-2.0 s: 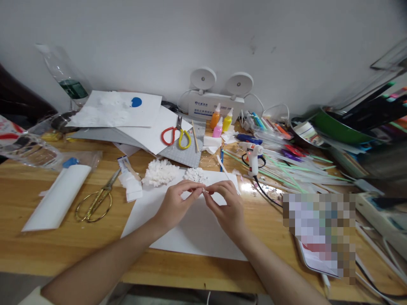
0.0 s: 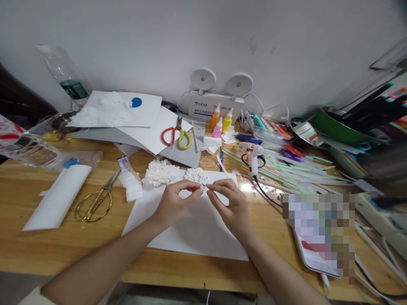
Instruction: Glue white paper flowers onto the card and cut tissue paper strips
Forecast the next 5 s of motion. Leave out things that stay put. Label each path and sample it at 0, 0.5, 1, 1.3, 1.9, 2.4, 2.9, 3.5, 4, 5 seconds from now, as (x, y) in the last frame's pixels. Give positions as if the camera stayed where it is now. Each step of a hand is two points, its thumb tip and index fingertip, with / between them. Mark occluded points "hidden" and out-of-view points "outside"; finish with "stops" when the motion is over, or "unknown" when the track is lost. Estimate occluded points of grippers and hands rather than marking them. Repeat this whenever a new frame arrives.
small white paper flower: (204, 188) (202, 190) (205, 191) (204, 190) (167, 192) (183, 176) (192, 181) stops
white hot glue gun: (253, 156) (253, 156) (253, 156) (253, 156) (253, 156) (276, 154) (251, 177) (236, 189) stops
left hand: (201, 190)/(202, 189) (201, 192)/(203, 192) (204, 194)/(205, 189) (202, 193)/(202, 191) (166, 193)/(168, 195) (183, 179)/(180, 177) (191, 183)/(189, 182) stops
right hand: (211, 192)/(205, 187) (207, 193)/(202, 189) (208, 192)/(208, 194) (206, 193)/(206, 195) (244, 158)/(250, 160) (264, 153)/(261, 153) (237, 188)/(233, 196) (230, 205)/(230, 209) stops

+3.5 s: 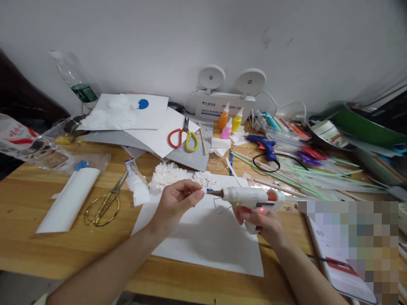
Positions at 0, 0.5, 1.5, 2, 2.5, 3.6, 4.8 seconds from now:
small white paper flower: (204, 191) (204, 190) (204, 190) (202, 189) (192, 183) (196, 182) (197, 180)
white hot glue gun: (252, 199) (253, 199) (254, 200) (254, 193) (268, 181) (292, 181) (292, 181)
left hand: (202, 192)/(201, 190) (203, 193)/(201, 190) (202, 192)/(201, 189) (199, 190)/(198, 188) (190, 184)/(190, 186) (193, 184)/(192, 187) (197, 182)/(192, 183)
right hand: (243, 215)/(243, 219) (244, 215)/(244, 217) (243, 216)/(246, 219) (243, 207)/(246, 214) (252, 191)/(255, 201) (264, 187)/(265, 197) (263, 187)/(263, 195)

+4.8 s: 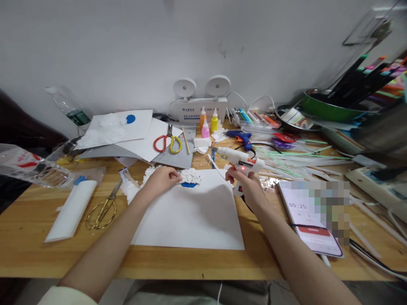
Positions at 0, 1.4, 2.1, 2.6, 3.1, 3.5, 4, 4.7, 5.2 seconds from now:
white hot glue gun: (240, 161) (247, 159) (253, 153) (249, 154) (251, 153) (254, 153) stops
left hand: (181, 179)/(179, 181) (183, 178)/(179, 178) (169, 205)/(168, 209) (187, 193)/(188, 195) (185, 190)/(187, 192) (186, 190)/(186, 194) (191, 189)/(189, 188) (187, 186)/(188, 190) (193, 192)/(190, 190)
right hand: (230, 172)/(231, 179) (235, 169)/(236, 178) (247, 160)/(245, 163) (242, 162)/(240, 165) (245, 161)/(243, 164) stops

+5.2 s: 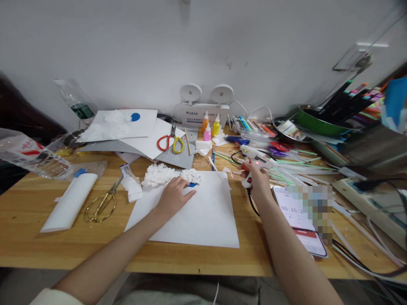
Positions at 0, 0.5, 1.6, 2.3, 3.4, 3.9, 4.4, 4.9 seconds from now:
white hot glue gun: (254, 156) (255, 156) hidden (251, 157) hidden (241, 160) (236, 148) (237, 154)
left hand: (194, 190)/(190, 189) (189, 184)/(190, 188) (175, 195)/(174, 199) (182, 189)/(184, 192) (141, 204)/(139, 210) (154, 201)/(151, 215) (174, 205)/(171, 220) (179, 189)/(177, 195)

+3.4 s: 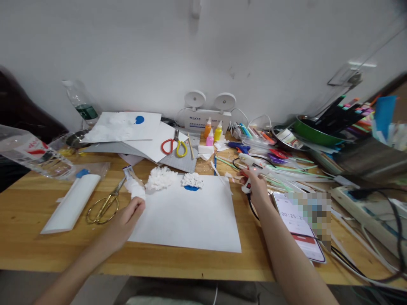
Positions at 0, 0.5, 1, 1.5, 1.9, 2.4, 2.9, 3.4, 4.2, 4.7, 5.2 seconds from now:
white hot glue gun: hidden (245, 166) (239, 154) (241, 160) stops
left hand: (146, 206)/(144, 212) (162, 203)/(158, 217) (182, 208)/(177, 222) (187, 192)/(184, 197) (198, 195)/(201, 202) (186, 193)/(193, 194) (199, 199)/(208, 192) (205, 204)/(204, 209) (201, 185)/(204, 189) (198, 189)/(202, 192) (197, 190)/(201, 194)

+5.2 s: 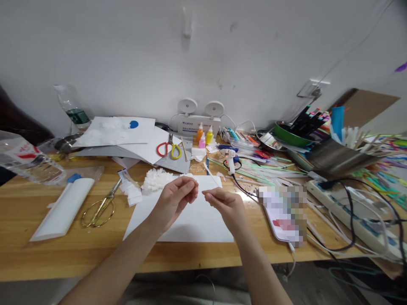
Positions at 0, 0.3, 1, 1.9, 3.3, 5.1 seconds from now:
left hand: (194, 183)/(197, 187) (195, 183)/(197, 188) (187, 191)/(190, 190) (192, 196)/(192, 195) (183, 192)/(181, 206) (108, 169)/(111, 160)
right hand: (205, 196)/(202, 196) (199, 198)/(195, 197) (210, 194)/(207, 200) (194, 200)/(190, 199) (212, 192)/(200, 198) (222, 191)/(223, 188)

